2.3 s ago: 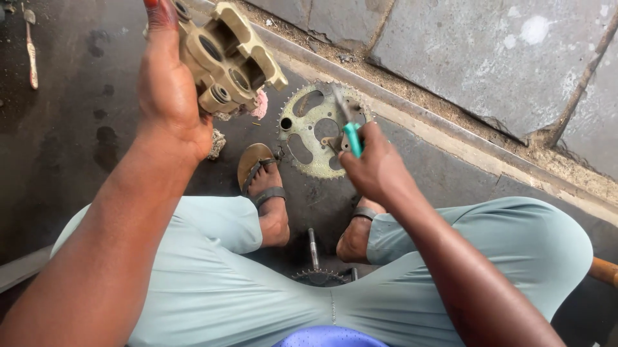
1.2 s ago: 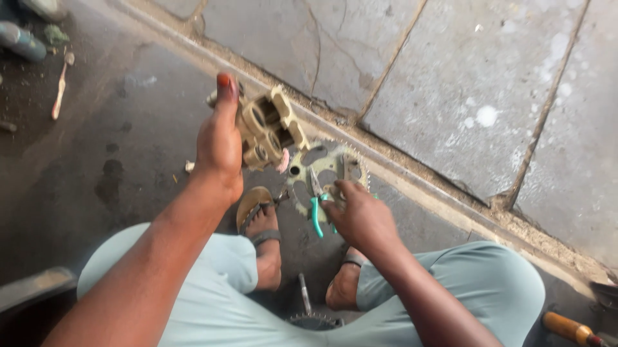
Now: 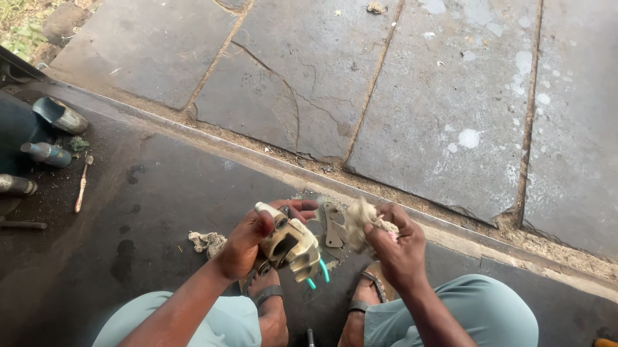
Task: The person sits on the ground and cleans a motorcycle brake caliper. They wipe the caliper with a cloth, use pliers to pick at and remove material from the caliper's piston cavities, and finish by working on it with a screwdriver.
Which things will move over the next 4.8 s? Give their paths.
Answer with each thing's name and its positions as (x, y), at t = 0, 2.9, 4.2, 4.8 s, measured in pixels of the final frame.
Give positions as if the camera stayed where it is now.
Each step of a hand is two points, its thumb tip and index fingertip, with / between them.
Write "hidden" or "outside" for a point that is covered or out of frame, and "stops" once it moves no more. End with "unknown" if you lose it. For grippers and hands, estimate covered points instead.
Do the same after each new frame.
beige metal brake caliper: (288, 241) (287, 220) (261, 223) (260, 227)
off-white and pink rag: (365, 225) hidden (387, 248) (386, 254)
left hand: (265, 215)/(302, 223) (282, 198)/(282, 206) (202, 194)/(260, 195) (199, 196)/(257, 197)
right hand: (372, 231)/(375, 231) (351, 278)/(359, 252) (401, 220)/(386, 210) (398, 223)/(385, 219)

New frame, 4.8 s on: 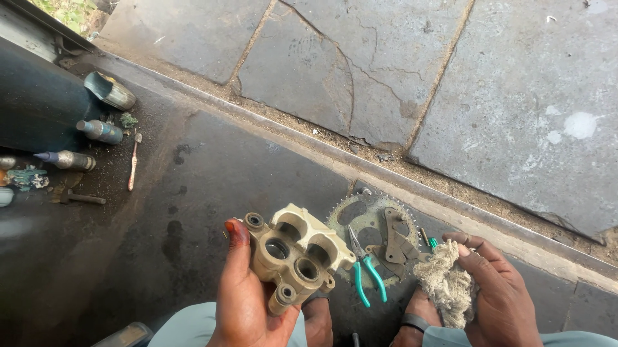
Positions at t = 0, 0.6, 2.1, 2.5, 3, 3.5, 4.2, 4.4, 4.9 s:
beige metal brake caliper: (295, 255) (297, 269) (309, 238) (284, 218) (291, 248) (285, 249) (287, 243) (290, 248) (299, 255)
off-white and pink rag: (445, 282) (430, 268) hidden hidden (275, 196) (268, 197) (292, 195) (301, 201) (309, 216)
green-handled screwdriver: (433, 244) hidden (437, 218) (483, 175) (315, 271) (308, 274) (316, 258) (327, 257) (342, 258)
left hand: (226, 221)/(293, 215) (232, 222)/(307, 221) (254, 198)/(308, 202) (223, 198)/(267, 184) (207, 259)/(258, 202) (202, 262)/(254, 201) (206, 232)/(259, 200) (215, 232)/(274, 202) (240, 226)/(299, 213)
right hand: (466, 248)/(448, 237) (463, 259)/(441, 231) (428, 221)/(443, 219) (481, 213)/(476, 206) (332, 324)/(327, 270) (322, 330)/(322, 280) (347, 308)/(333, 270) (364, 299)/(341, 266) (376, 298)/(355, 265)

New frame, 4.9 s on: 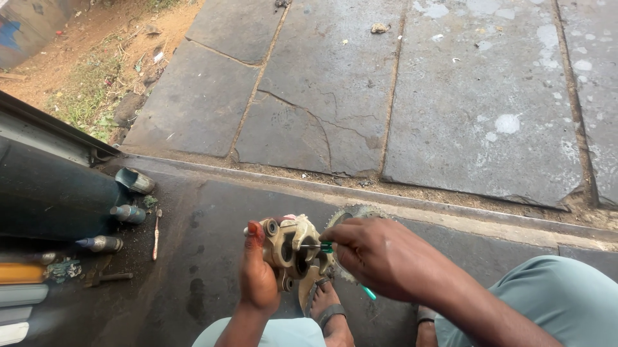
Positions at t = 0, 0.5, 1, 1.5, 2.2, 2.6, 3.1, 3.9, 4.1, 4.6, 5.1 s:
beige metal brake caliper: (290, 248) (292, 246) (287, 243) (284, 243) (284, 247) (283, 252) (284, 253) (287, 254) (286, 254) (275, 244) (272, 247)
off-white and pink rag: (292, 218) (291, 216) (282, 212) (277, 211) (286, 219) (287, 223) (290, 225) (285, 213) (279, 211) (265, 211) (269, 213)
green-handled screwdriver: (323, 247) (323, 256) (310, 259) (297, 255) (310, 251) (310, 253) (310, 254) (319, 270) (312, 279) (288, 261) (283, 260)
left hand: (245, 227)/(286, 221) (250, 225)/(288, 220) (243, 228)/(277, 217) (236, 233)/(267, 218) (243, 230)/(279, 224) (243, 228)/(280, 226) (245, 229)/(281, 229) (247, 245)/(283, 227) (242, 251)/(274, 226) (230, 240)/(262, 219) (214, 246)/(255, 224)
right hand: (336, 245)/(325, 237) (333, 268)/(328, 251) (324, 284)/(315, 251) (310, 275)/(310, 250) (319, 259)/(314, 251) (327, 254)/(316, 250) (322, 256)/(318, 252) (334, 282)/(330, 267) (318, 302)/(314, 280) (298, 293)/(299, 262) (297, 280)/(299, 272)

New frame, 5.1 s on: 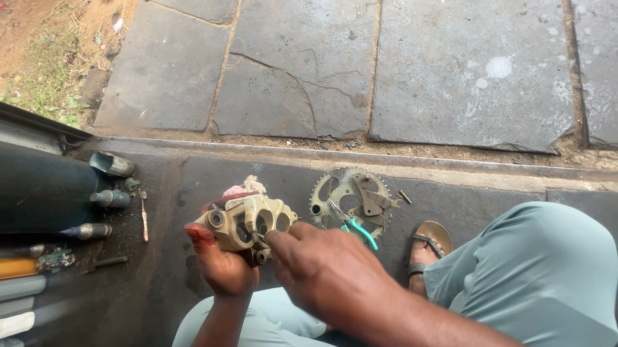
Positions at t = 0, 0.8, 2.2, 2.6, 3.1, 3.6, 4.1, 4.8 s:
beige metal brake caliper: (253, 224) (259, 228) (264, 234) (264, 231) (254, 227) (245, 225) (253, 228) (253, 230)
off-white and pink rag: (245, 188) (271, 198) (274, 196) (273, 195) (260, 191) (249, 190) (246, 190) (252, 191)
green-handled screwdriver: (263, 237) (278, 235) (292, 268) (274, 267) (265, 266) (267, 262) stops
left hand: (185, 230)/(233, 201) (210, 210)/(257, 200) (199, 217)/(258, 205) (198, 224)/(253, 204) (191, 224)/(243, 202) (177, 225)/(224, 198) (195, 233)/(236, 203) (185, 233)/(234, 203)
right hand: (279, 256)/(282, 247) (293, 238)/(288, 234) (303, 280)/(298, 263) (287, 269)/(286, 268) (272, 275)/(275, 279) (279, 268)/(281, 269) (279, 266)/(280, 268) (280, 267)/(272, 264)

